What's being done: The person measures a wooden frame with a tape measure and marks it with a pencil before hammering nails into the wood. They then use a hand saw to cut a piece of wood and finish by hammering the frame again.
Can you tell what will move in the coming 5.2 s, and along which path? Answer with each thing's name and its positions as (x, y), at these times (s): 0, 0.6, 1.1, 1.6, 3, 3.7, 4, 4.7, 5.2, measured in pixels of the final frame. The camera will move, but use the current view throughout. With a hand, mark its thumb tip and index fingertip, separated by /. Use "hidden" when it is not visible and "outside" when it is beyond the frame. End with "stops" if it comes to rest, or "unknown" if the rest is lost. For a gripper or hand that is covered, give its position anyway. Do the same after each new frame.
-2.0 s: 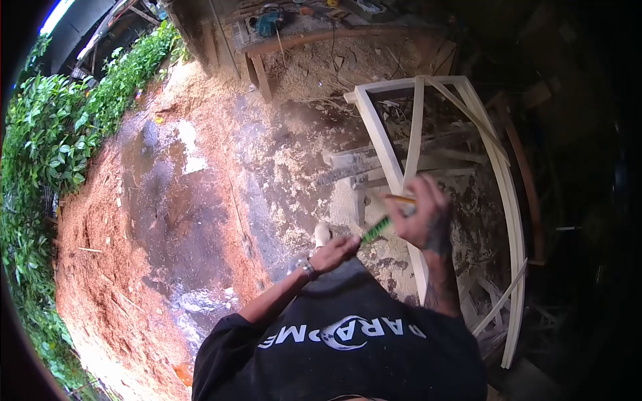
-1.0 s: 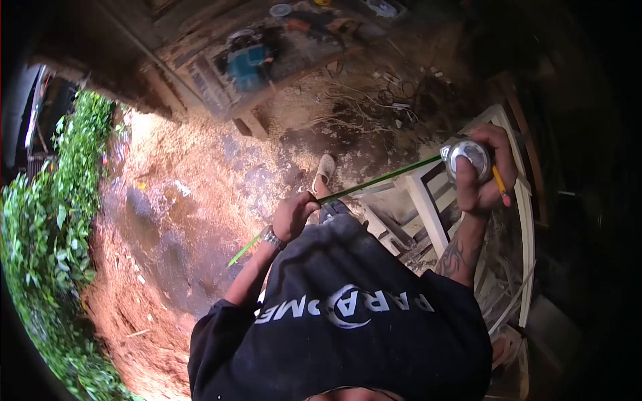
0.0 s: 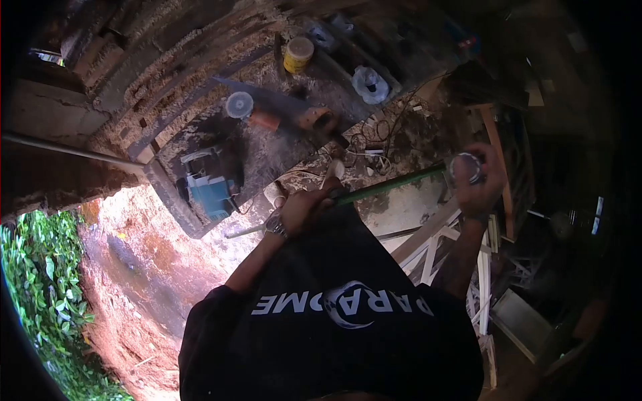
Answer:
tape measure with green blade: (464, 168) (432, 93) (454, 81) (449, 77) hidden hidden hidden (339, 109) (339, 109)
yellow pencil: (420, 181) (438, 80) (460, 74) hidden hidden (335, 95) (331, 91) (326, 124) (328, 111)
left hand: (328, 203)/(327, 199) (415, 115)/(405, 115) (376, 83)/(365, 84) (347, 69)/(367, 70) (370, 90)/(367, 90) (376, 91)/(372, 90) (373, 92)/(370, 94) (376, 88)/(375, 90) (384, 84)/(381, 82)
right hand: (459, 158)/(472, 148) (433, 81)/(437, 76) (452, 75)/(451, 79) (448, 72)/(444, 75) (344, 121)/(341, 117) (342, 118)/(340, 110) (356, 130)/(355, 121) (335, 135)/(334, 123) (342, 123)/(342, 117)

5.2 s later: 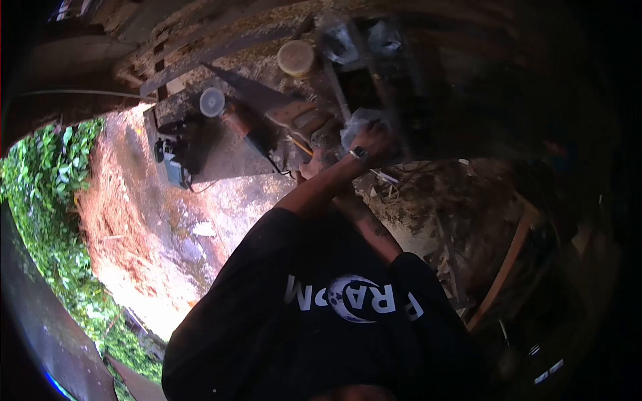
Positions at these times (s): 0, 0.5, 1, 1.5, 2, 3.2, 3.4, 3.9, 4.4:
tape measure with green blade: (321, 139) (321, 139) (321, 139) (321, 139) (321, 139) hidden hidden (275, 266) (257, 339)
yellow pencil: (300, 145) (313, 144) (331, 173) (353, 209) (322, 279) (213, 273) (190, 268) (187, 292) (186, 310)
claw hammer: hidden hidden hidden (325, 202) (314, 259) (215, 267) (192, 264) (186, 256) (194, 314)
left hand: (390, 146)/(390, 140) (381, 134)/(373, 132) (373, 133)/(367, 121) (272, 110)/(285, 117) (316, 136)/(316, 141) (321, 153)/(346, 131) (323, 156)/(344, 135) (268, 272)/(277, 259) (248, 339)/(260, 336)
right hand: (305, 168)/(316, 158) (323, 185)/(327, 174) (310, 203)/(313, 187) (352, 240)/(352, 228) (298, 291)/(299, 286) (202, 265)/(198, 264) (187, 260)/(185, 256) (189, 254)/(188, 252) (191, 308)/(191, 306)

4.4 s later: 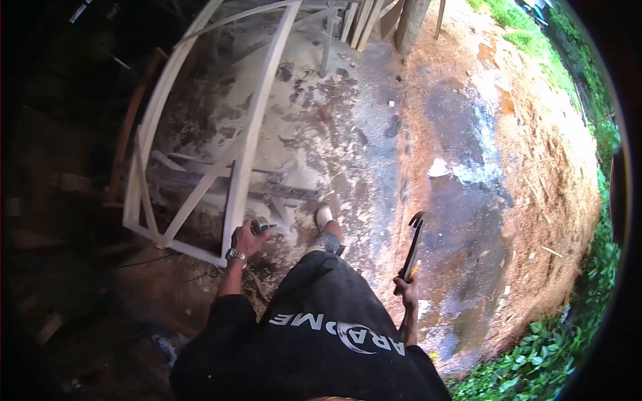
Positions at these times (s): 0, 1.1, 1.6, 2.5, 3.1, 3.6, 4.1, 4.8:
tape measure with green blade: (260, 227) (310, 29) (301, 14) outside (328, 15) (324, 60) (308, 52) (299, 54)
yellow pencil: (413, 272) (371, 17) outside outside (276, 3) (270, 35) (273, 42) (258, 40)
claw hammer: (411, 251) (374, 28) outside hidden hidden hidden hidden hidden
thin pale wooden slat: (236, 17) (236, 17) (236, 17) (236, 17) (233, 16) (226, 43) stops
left hand: (273, 232)/(258, 226) (319, 26)/(308, 33) (305, 12)/(298, 16) outside (327, 8)/(327, 21) (322, 53)/(326, 64) (310, 45)/(314, 55) (299, 47)/(305, 58)
right hand: (394, 277)/(399, 275) (370, 22)/(377, 23) outside outside (284, 3)/(284, 6) (277, 36)/(280, 38) (277, 40)/(279, 40) (267, 39)/(267, 38)

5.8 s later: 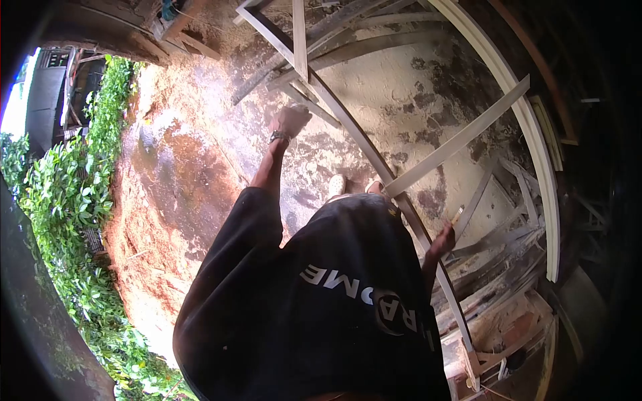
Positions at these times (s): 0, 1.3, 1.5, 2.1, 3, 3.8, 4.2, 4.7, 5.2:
tape measure with green blade: (299, 110) (258, 70) stops
yellow pencil: (455, 218) hidden hidden hidden (426, 261) (420, 244) (427, 244) (415, 244) (417, 231)
claw hammer: hidden (399, 328) (399, 328) (401, 324) (420, 250) (420, 228) (421, 233) (410, 234) (409, 223)
thin pale wooden slat: (461, 138) (461, 138) (461, 138) (461, 138) (451, 146) stops
left hand: (313, 116)/(302, 121) (329, 135)/(338, 133) (368, 179)/(377, 174) (390, 193)/(396, 193) (395, 186)/(399, 185) (393, 186)/(399, 185) (390, 191)/(385, 181) (392, 195)/(387, 196) (392, 195)/(387, 197)
right hand: (448, 225)/(445, 223) (371, 309)/(378, 310) (394, 326)/(393, 327) (405, 325)/(403, 329) (408, 260)/(417, 257) (403, 233)/(411, 230) (412, 237)/(411, 244) (402, 239)/(405, 239) (403, 227)/(405, 229)

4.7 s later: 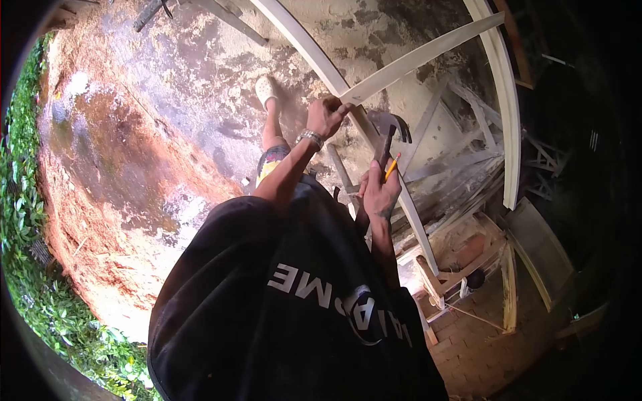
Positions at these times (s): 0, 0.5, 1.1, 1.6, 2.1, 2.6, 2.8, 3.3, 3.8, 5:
yellow pencil: (391, 167) (395, 151) (412, 151) (447, 175) (473, 201) (482, 219) (375, 145) (375, 152) (374, 144) hidden
claw hammer: (383, 155) (383, 139) (401, 129) (437, 138) (466, 157) (483, 171) (365, 123) (365, 127) (365, 123) (373, 136)
left hand: (350, 107)/(341, 109) (350, 107)/(342, 110) (351, 106)/(341, 110) (349, 106)/(341, 109) (346, 103)/(342, 106) (346, 103)/(341, 106) (346, 113)/(341, 109) (255, 151)/(254, 150) (252, 149)/(252, 150) (156, 19)/(157, 12)
right hand: (375, 163)/(376, 161) (377, 146)/(378, 149) (396, 146)/(396, 145) (430, 162)/(422, 159) (449, 175)/(437, 170) (459, 182)/(441, 181) (378, 146)/(379, 146) (376, 157)/(379, 151) (366, 144)/(373, 138) (341, 121)/(357, 122)

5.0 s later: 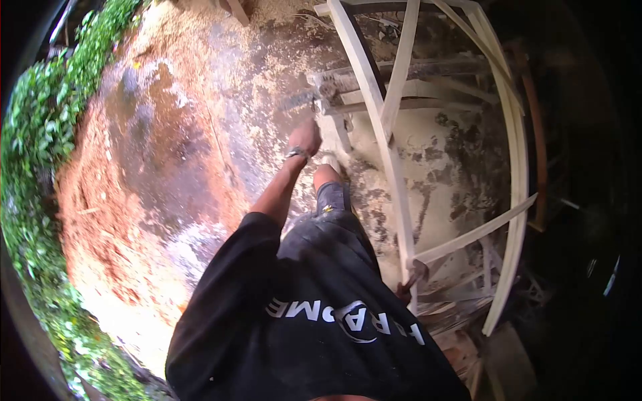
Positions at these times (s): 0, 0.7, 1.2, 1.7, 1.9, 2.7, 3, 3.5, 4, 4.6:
tape measure with green blade: (327, 91) (264, 61) outside outside outside (511, 4) (546, 41) (577, 100) (571, 137) (565, 183)
yellow pencil: hidden hidden hidden outside outside (533, 35) (548, 46) (582, 109) (551, 161) (529, 197)
claw hammer: (411, 280) (408, 180) (291, 37) outside (439, 10) (357, 139) stops
left hand: (313, 132)/(315, 123) (272, 57)/(270, 52) outside outside outside (512, 0)/(515, 8) (546, 39)/(549, 43) (577, 107)/(572, 102) (569, 144)/(567, 137) (562, 189)/(560, 181)
right hand: (403, 277)/(409, 276) (395, 173)/(407, 183) (274, 35)/(285, 38) outside (435, 9)/(435, 13) (514, 10)/(511, 13) (550, 42)/(543, 43) (583, 99)/(579, 107) (555, 164)/(551, 161) (534, 200)/(529, 199)

